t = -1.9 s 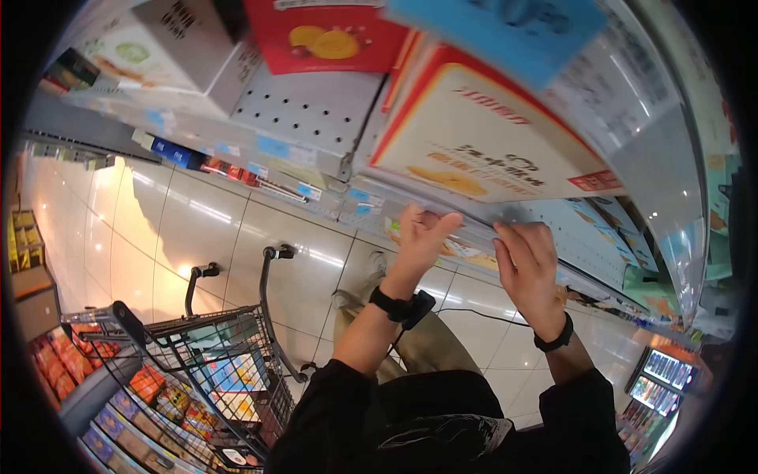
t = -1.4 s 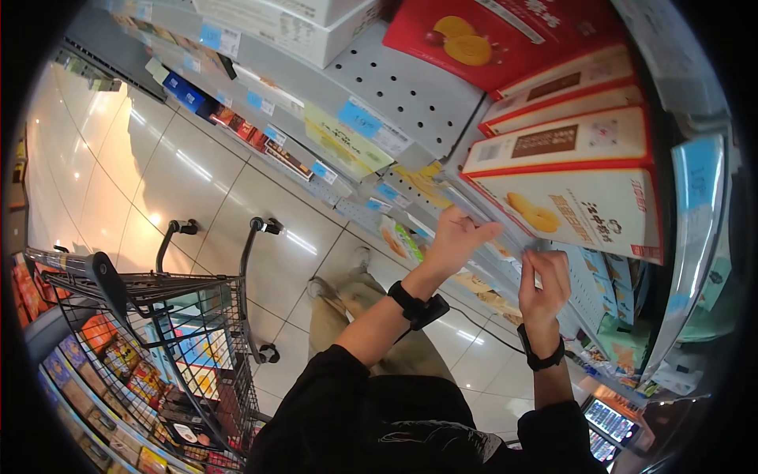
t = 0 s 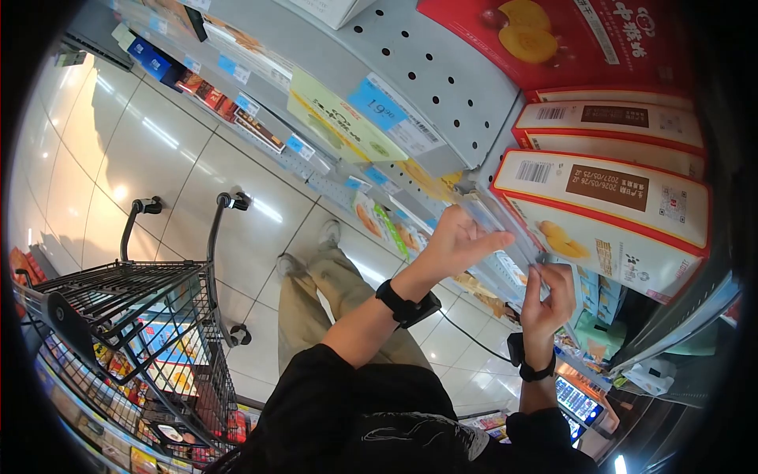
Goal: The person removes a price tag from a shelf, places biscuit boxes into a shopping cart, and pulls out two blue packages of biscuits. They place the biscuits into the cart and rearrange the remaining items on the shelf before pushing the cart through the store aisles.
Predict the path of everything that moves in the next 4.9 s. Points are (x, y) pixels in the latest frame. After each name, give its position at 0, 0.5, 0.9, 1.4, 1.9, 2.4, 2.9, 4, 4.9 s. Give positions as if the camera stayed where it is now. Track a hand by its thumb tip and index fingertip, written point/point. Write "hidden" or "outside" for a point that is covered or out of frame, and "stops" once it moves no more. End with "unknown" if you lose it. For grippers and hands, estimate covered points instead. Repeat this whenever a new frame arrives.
left hand: (507, 239)/(512, 212) (507, 242)/(512, 214) (511, 243)/(516, 217) (504, 239)/(506, 219) (502, 228)/(498, 208) (524, 267)/(530, 248) (524, 263)/(525, 245) (535, 280)/(538, 267) (546, 288)/(548, 275)
right hand: (535, 270)/(540, 269) (533, 268)/(538, 267) (536, 268)/(542, 269) (538, 275)/(548, 274) (540, 279)/(552, 280) (537, 275)/(556, 279) (544, 293)/(561, 289) (550, 298)/(554, 292) (557, 317)/(562, 307)

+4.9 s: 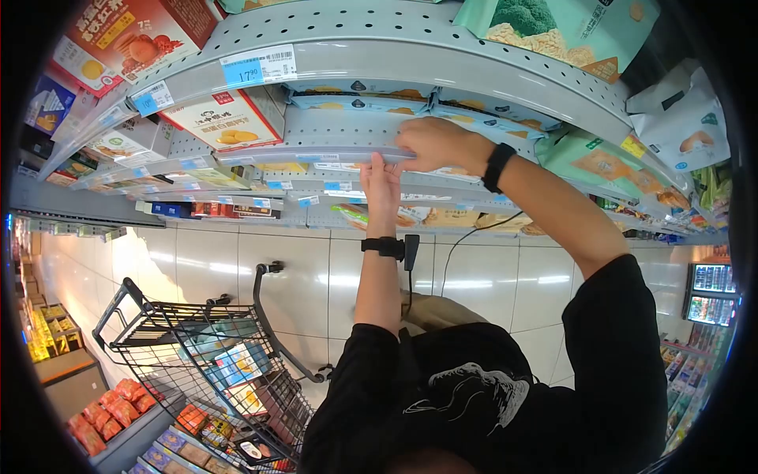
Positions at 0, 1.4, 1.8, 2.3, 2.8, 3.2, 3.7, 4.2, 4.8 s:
clear plastic price tag strip: (377, 155) (407, 157) (405, 158) (409, 160) (407, 159) (411, 158) (408, 157) (416, 158) (427, 158)
left hand: (375, 153)/(378, 143) (430, 158)/(426, 148) (434, 159)/(427, 149) (454, 160)/(445, 147) (450, 161)/(445, 151) (471, 165)/(466, 154) (473, 165)/(466, 154) (492, 166)/(489, 158) (503, 170)/(498, 164)
right hand: (403, 163)/(411, 153) (455, 167)/(464, 157) (474, 166)/(485, 155) (478, 165)/(487, 156) (470, 167)/(468, 160) (494, 165)/(503, 160) (501, 168)/(501, 162) (511, 171)/(514, 167) (521, 170)/(521, 171)

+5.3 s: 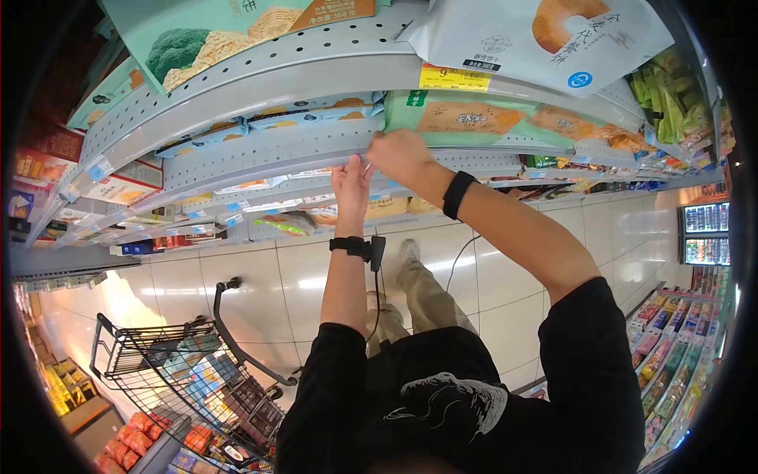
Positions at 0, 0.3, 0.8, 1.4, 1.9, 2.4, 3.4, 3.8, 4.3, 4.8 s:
clear plastic price tag strip: (261, 169) (265, 172) (265, 171) (276, 168) (269, 172) (266, 171) (278, 170) (294, 166) (299, 163) (327, 159)
left hand: (355, 156)/(351, 147) (353, 157)/(351, 154) (386, 156)/(381, 148) (384, 155)/(375, 148) (378, 157)/(377, 147) (363, 154)/(366, 149) (409, 150)/(402, 145) (448, 148)/(442, 148) (451, 147)/(445, 155) (473, 147)/(471, 152)
right hand: (385, 160)/(384, 154) (379, 164)/(377, 162) (444, 166)/(432, 144) (408, 159)/(407, 152) (389, 155)/(389, 151) (433, 153)/(430, 146) (487, 149)/(486, 146) (483, 150)/(481, 148) (511, 150)/(508, 148) (508, 150)/(508, 147)

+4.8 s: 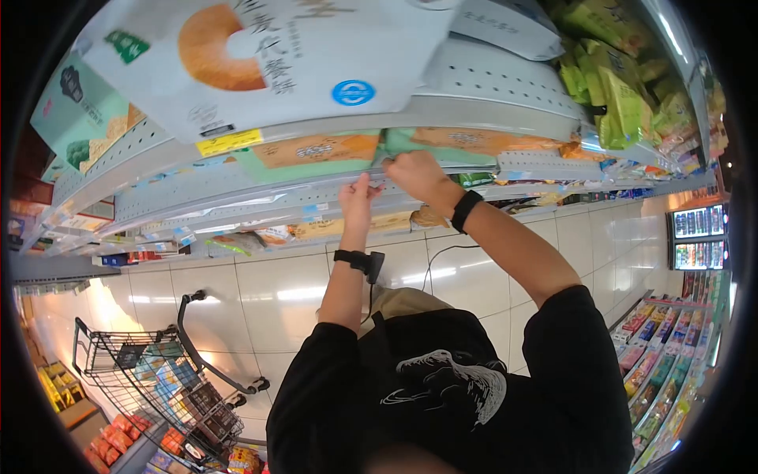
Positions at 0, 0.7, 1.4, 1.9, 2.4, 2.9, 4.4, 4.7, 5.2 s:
clear plastic price tag strip: (207, 203) (215, 202) (224, 197) (239, 194) (239, 194) (232, 196) (207, 197) stops
left hand: (362, 174)/(363, 179) (380, 178)/(379, 180) (394, 171)/(391, 177) (442, 168)/(438, 172) (439, 168)/(437, 173) (416, 173)/(415, 175) (307, 204)/(305, 205) (266, 184)/(235, 169) (151, 268)/(150, 261)
right hand: (396, 176)/(396, 172) (431, 171)/(429, 167) (463, 170)/(462, 170) (456, 172)/(455, 170) (496, 170)/(496, 168) (482, 171)/(488, 165) (437, 182)/(420, 179) (491, 167)/(488, 150) (408, 165)/(413, 132)

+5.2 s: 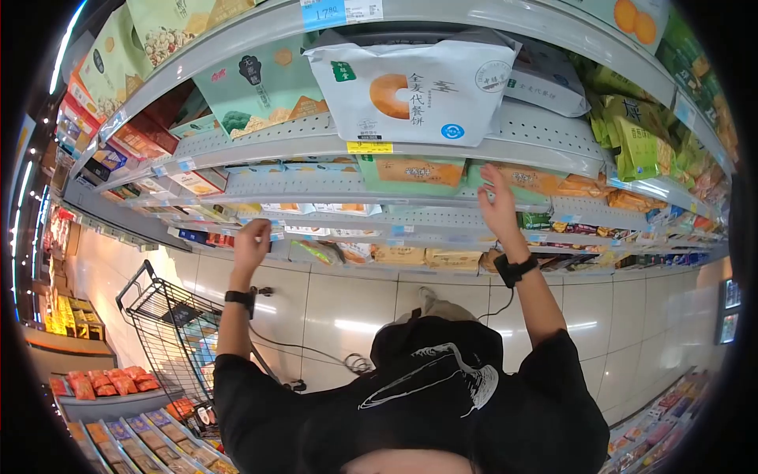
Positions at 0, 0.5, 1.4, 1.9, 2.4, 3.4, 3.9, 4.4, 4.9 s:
light blue biscuit package: hidden hidden hidden hidden hidden (202, 362) (202, 362) (215, 369) (188, 370)
left hand: (266, 227)/(266, 222) (434, 191)/(445, 180) (426, 231)/(430, 208) (297, 397)/(292, 392) (270, 442)/(262, 437) (168, 370)/(168, 367) (204, 378)/(205, 389) (209, 382)/(214, 390) (184, 380)/(189, 384)
right hand: (481, 190)/(486, 166) (461, 168)/(469, 154) (454, 207)/(447, 192) (327, 305)/(323, 305) (160, 405)/(143, 418) (148, 334)/(146, 337) (175, 347)/(178, 346) (198, 362)/(202, 353) (173, 361)/(175, 348)

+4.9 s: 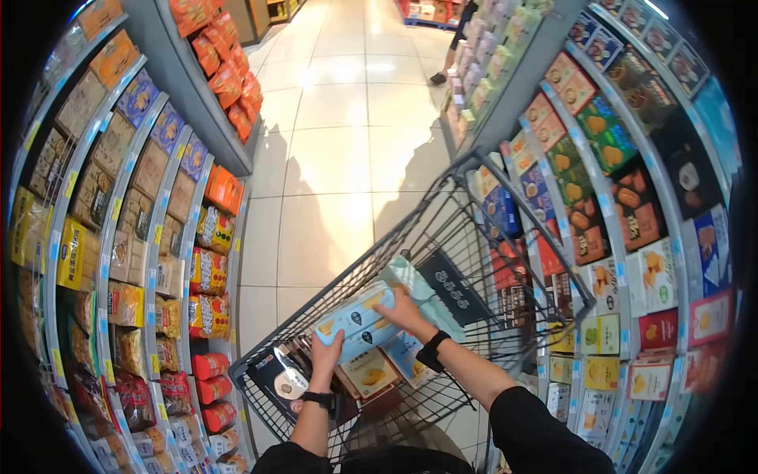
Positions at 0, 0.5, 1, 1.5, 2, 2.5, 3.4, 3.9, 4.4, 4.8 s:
light blue biscuit package: (361, 331) (386, 369) (395, 364) (403, 366) (400, 357) (375, 346) outside outside outside outside
light blue biscuit package: (352, 312) (379, 357) (383, 353) (402, 349) hidden hidden hidden outside (627, 460) (639, 450)
left hand: (340, 332)/(328, 328) (373, 382)/(352, 367) (386, 390)/(385, 346) (383, 377)/(398, 334) (364, 355)/(366, 327) (347, 354)/(355, 347) outside outside (626, 453)/(637, 453) (645, 433)/(645, 446)
right hand: (374, 307)/(393, 290) (399, 350)/(412, 336) (404, 342)/(416, 333) (422, 346)/(433, 328) (449, 392)/(452, 375) (430, 357)/(434, 348) outside outside outside outside

